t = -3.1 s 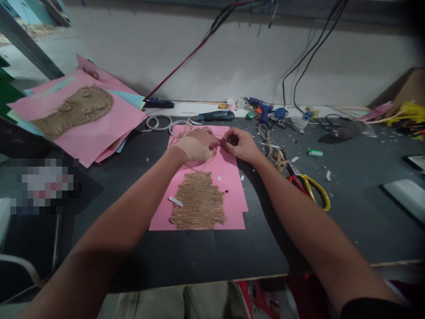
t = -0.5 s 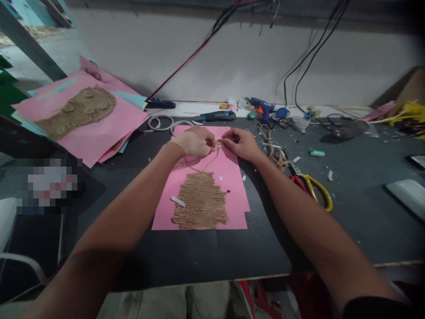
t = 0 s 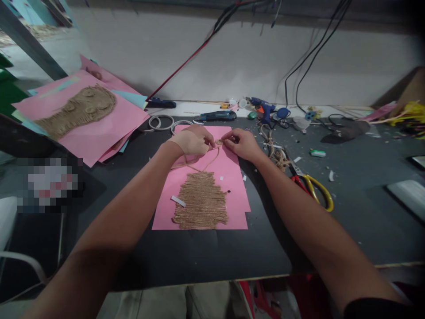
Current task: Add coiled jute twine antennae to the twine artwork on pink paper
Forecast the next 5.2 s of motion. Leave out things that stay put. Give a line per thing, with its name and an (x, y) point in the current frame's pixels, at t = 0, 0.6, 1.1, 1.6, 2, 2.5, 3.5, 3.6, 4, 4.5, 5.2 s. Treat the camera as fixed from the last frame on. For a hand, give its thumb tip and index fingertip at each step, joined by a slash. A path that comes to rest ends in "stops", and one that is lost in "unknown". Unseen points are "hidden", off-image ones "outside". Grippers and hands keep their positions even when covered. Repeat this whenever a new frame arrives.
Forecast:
left hand: (209, 148)/(213, 148) (208, 148)/(213, 148) (206, 141)/(211, 141) (204, 142)/(209, 142) (204, 141)/(208, 143) (206, 138)/(208, 140) (206, 143)/(212, 144) (206, 143)/(213, 144) (207, 142)/(212, 142) (206, 136)/(207, 138) (210, 134)/(212, 133)

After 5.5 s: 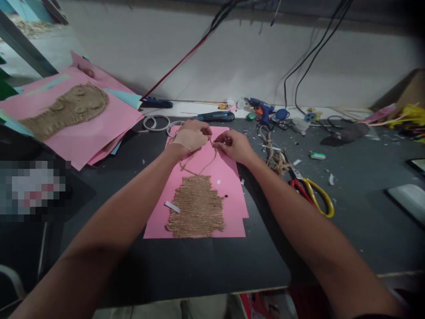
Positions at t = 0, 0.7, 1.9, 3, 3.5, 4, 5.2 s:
jute twine strand: (211, 141) (212, 141) (209, 147) (216, 148) (217, 149) (217, 150) (215, 152)
left hand: (208, 137)/(210, 137) (211, 137)/(214, 134) (215, 141)/(219, 134) (201, 147)/(218, 136) (203, 149)/(216, 145) (208, 150)/(215, 150) (207, 152)/(218, 150)
right hand: (213, 145)/(216, 144) (214, 145)/(215, 144) (215, 139)/(218, 132) (220, 142)/(222, 138) (217, 146)/(223, 144) (218, 147)/(223, 142) (221, 140)/(224, 137)

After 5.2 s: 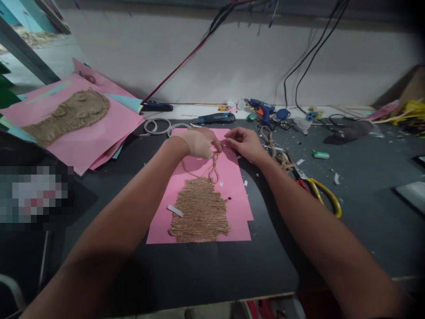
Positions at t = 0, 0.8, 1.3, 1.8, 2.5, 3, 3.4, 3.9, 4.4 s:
left hand: (209, 154)/(220, 152) (211, 152)/(215, 152) (211, 151)/(214, 151) (210, 150)/(211, 149) stops
right hand: (223, 142)/(226, 138) (221, 146)/(221, 144) (221, 146)/(219, 146) (218, 146)/(220, 146) (221, 144)/(220, 144) (223, 146)/(220, 146) (224, 144)/(222, 142) (220, 146)/(221, 143) (214, 146)/(220, 145)

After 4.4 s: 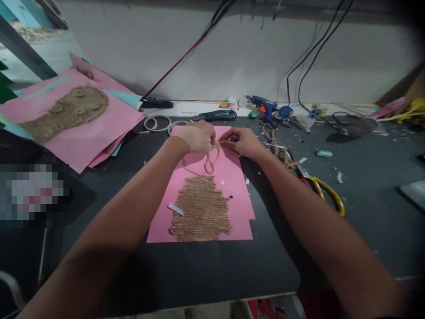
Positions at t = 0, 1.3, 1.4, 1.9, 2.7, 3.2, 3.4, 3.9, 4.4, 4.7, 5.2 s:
left hand: (210, 147)/(212, 147) (206, 152)/(212, 144) (207, 152)/(212, 142) (210, 152)/(207, 147) (206, 145)/(210, 145) (206, 142)/(208, 143) (205, 140)/(207, 141) (208, 138)/(209, 140) (211, 137)/(211, 139) (211, 135)/(206, 134) (210, 137)/(207, 138)
right hand: (215, 144)/(221, 142) (221, 144)/(220, 142) (221, 144)/(219, 142) (219, 143)/(219, 143) (216, 144)/(219, 143) (216, 144)/(219, 143) (216, 145)/(218, 143) (217, 145)/(216, 143) (218, 146)/(213, 146) (218, 146)/(214, 147) (216, 145)/(220, 140)

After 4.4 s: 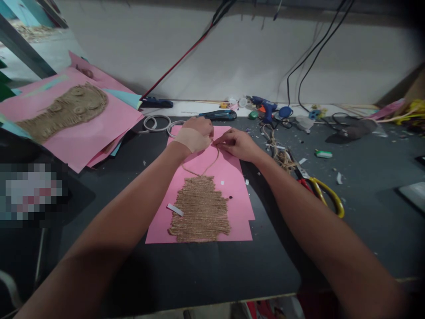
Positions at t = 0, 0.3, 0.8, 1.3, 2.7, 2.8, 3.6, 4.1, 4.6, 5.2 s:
right hand: (218, 146)/(213, 146) (218, 146)/(214, 147) (216, 145)/(220, 140) (216, 146)/(216, 142) (221, 142)/(220, 139) (222, 141)/(220, 139) (223, 136)/(221, 136) (224, 137)/(226, 130) (236, 132)/(233, 128) (245, 137)/(239, 132)

